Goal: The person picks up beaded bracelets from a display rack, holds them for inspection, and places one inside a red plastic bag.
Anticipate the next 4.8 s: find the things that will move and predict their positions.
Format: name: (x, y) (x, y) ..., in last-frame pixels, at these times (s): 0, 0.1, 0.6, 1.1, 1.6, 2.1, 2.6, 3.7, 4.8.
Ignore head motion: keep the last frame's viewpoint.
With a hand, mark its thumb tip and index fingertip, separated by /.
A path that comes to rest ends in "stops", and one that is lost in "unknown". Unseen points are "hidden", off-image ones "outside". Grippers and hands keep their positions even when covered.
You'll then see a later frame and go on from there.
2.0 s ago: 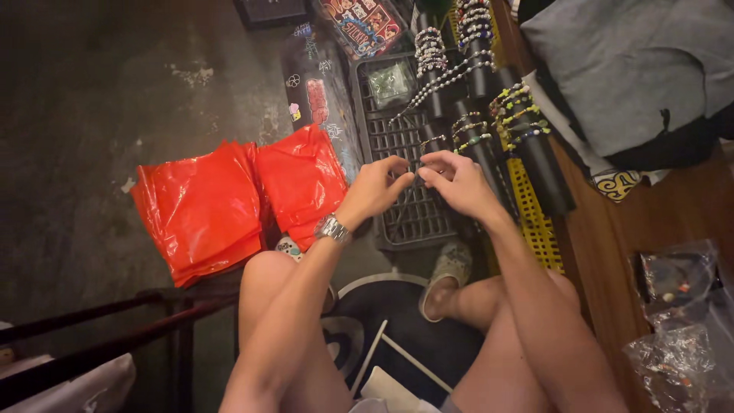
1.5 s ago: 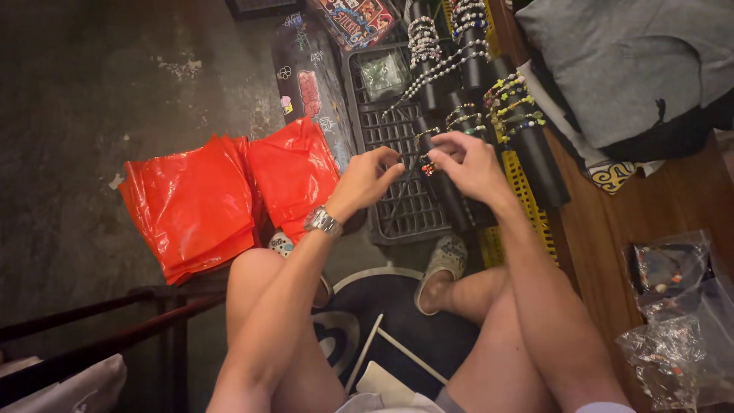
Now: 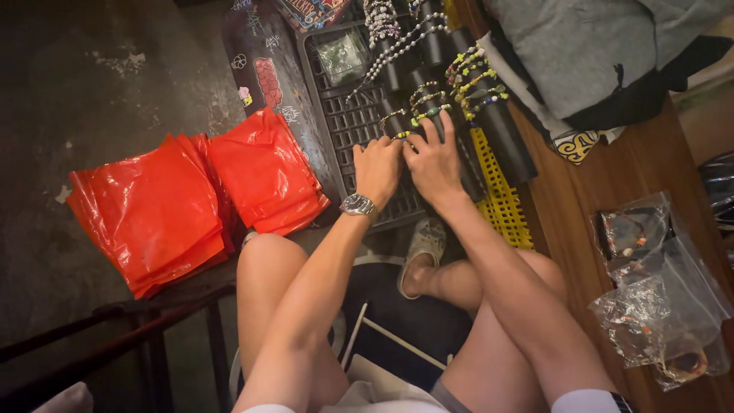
white and gold beaded bracelet: (393, 117) (393, 117) (393, 117) (393, 117) (386, 106) (379, 94) (372, 83) (365, 100) (365, 111)
left hand: (401, 154)/(400, 156) (400, 155)/(397, 154) (403, 164)/(399, 162) (402, 156)/(398, 154) (385, 125)/(376, 118) (383, 115)/(377, 118) (362, 89)/(360, 86) (357, 103)/(355, 101) (355, 108)/(354, 105)
right hand: (405, 148)/(405, 144) (405, 149)/(404, 144) (412, 149)/(415, 153) (412, 145)/(413, 146) (393, 111)/(394, 109) (396, 98)/(398, 101) (386, 74)/(385, 75) (374, 94)/(381, 95) (407, 94)/(403, 94)

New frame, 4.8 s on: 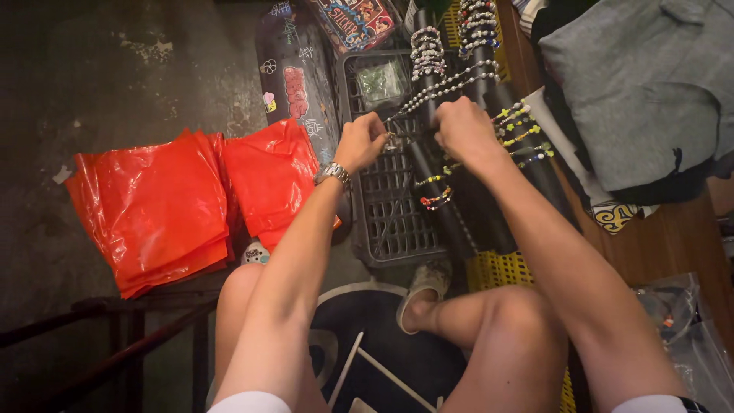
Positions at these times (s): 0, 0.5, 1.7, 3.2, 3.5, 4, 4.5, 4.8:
white and gold beaded bracelet: (396, 142) (391, 129) (390, 169) (371, 173) (380, 174) (388, 192) (393, 187) (394, 184)
left hand: (386, 137)/(384, 134) (376, 132)/(376, 130) (363, 151)/(368, 152) (342, 140)/(379, 153) (331, 133)/(386, 140) (360, 143)/(407, 170) (360, 143)/(401, 158) (391, 172)/(395, 155)
right hand: (443, 133)/(439, 133) (417, 141)/(413, 115) (418, 160)/(402, 155) (368, 196)/(367, 184) (407, 166)/(418, 143) (396, 175)/(397, 161) (406, 168)/(407, 155) (414, 160)/(413, 143)

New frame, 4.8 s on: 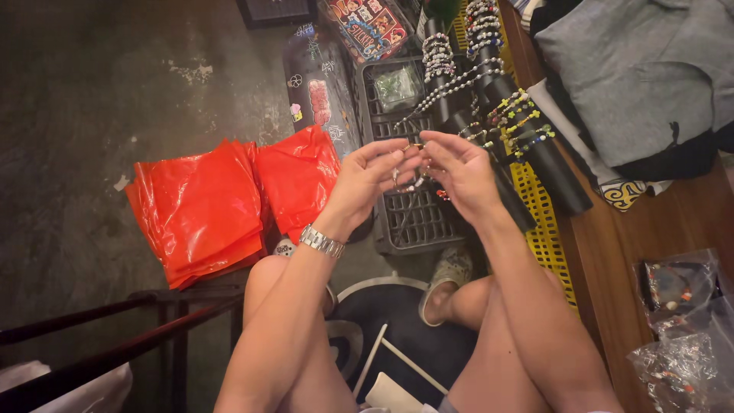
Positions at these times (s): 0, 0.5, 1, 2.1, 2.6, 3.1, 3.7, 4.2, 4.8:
white and gold beaded bracelet: (409, 168) (404, 153) (409, 165) (408, 164) (413, 166) (414, 163) (400, 160) (412, 164) (414, 167)
left hand: (406, 156)/(409, 143) (381, 141)/(385, 129) (410, 154)/(408, 141) (398, 146)/(402, 144) (408, 153)/(408, 145) (405, 150)/(404, 142) (383, 137)/(388, 135) (411, 153)/(409, 148) (401, 148)/(407, 151)
right hand: (427, 147)/(425, 132) (425, 151)/(420, 140) (423, 150)/(419, 139) (426, 154)/(427, 136) (418, 159)/(426, 137) (422, 157)/(429, 136) (418, 161)/(420, 143) (421, 158)/(425, 135) (433, 153)/(431, 139)

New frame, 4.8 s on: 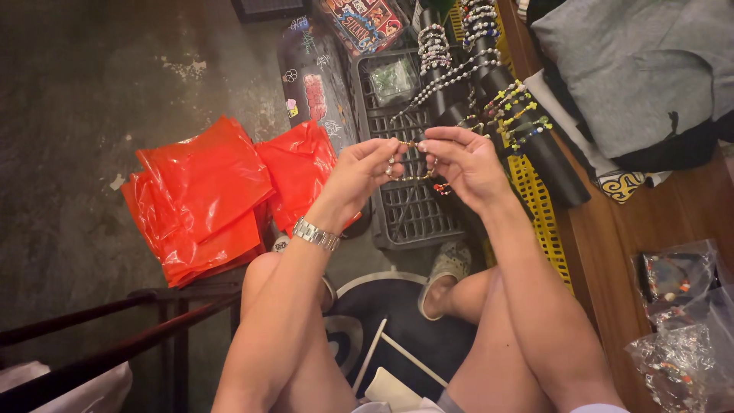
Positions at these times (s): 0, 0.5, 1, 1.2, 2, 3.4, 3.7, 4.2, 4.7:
white and gold beaded bracelet: (411, 161) (406, 158) (409, 160) (408, 158) (402, 148) (394, 155) (384, 159) (384, 162) (386, 153)
left hand: (397, 142)/(403, 145) (384, 137)/(391, 138) (400, 145)/(397, 143) (395, 142)/(394, 140) (369, 125)/(389, 133) (319, 140)/(316, 145) (340, 192)/(307, 181) (342, 193)/(312, 186) (312, 179)/(312, 181)
right hand: (430, 146)/(428, 133) (425, 153)/(425, 139) (425, 151)/(426, 139) (426, 150)/(428, 137) (431, 140)/(425, 126) (410, 131)/(400, 123) (398, 135)/(386, 127) (401, 136)/(388, 130) (401, 129)/(392, 122)

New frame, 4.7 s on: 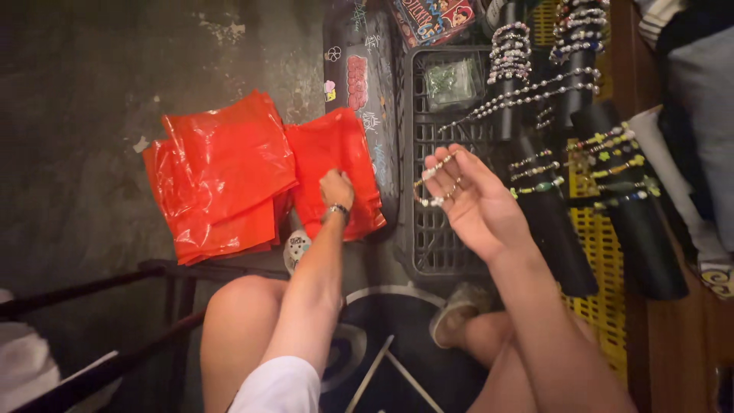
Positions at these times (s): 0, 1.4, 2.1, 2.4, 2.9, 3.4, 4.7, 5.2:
white and gold beaded bracelet: (437, 181) (461, 199) hidden hidden hidden hidden hidden hidden
red plastic bag: (334, 173) (417, 295) (408, 257) (420, 284) (407, 309) (386, 323) (422, 190) (313, 128)
left hand: (344, 172)/(343, 174) (374, 181)/(369, 183) (414, 214)/(407, 177) (460, 271)/(453, 258) (430, 242)/(432, 206) (333, 168)/(332, 180) (336, 128)/(349, 123) (257, 81)/(237, 63)
right hand: (461, 156)/(452, 146) (487, 178)/(478, 167) (418, 185)/(412, 175) (415, 185)/(408, 173) (403, 174)/(392, 162) (612, 162)/(553, 138) (522, 135)/(528, 132) (425, 109)/(434, 113)

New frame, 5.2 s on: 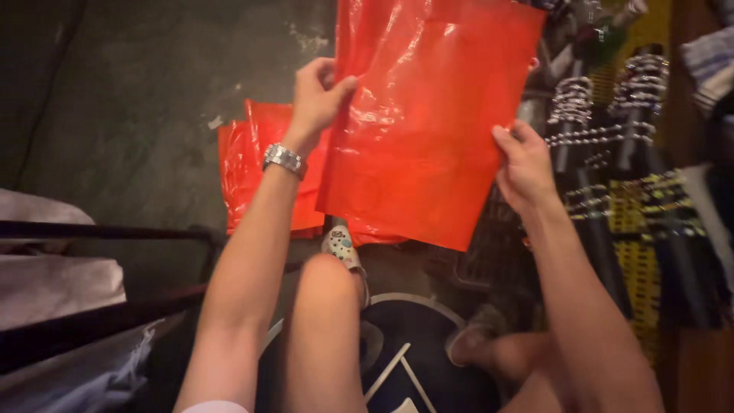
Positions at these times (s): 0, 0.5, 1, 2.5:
red plastic bag: (422, 117) (304, 151) (293, 156) (272, 181)
left hand: (358, 79)/(342, 62) (263, 139)/(248, 134) (271, 161)/(248, 153) (411, 171)/(408, 164)
right hand: (494, 128)/(501, 133) (346, 147)/(351, 135) (332, 166)/(344, 149) (419, 184)/(429, 177)

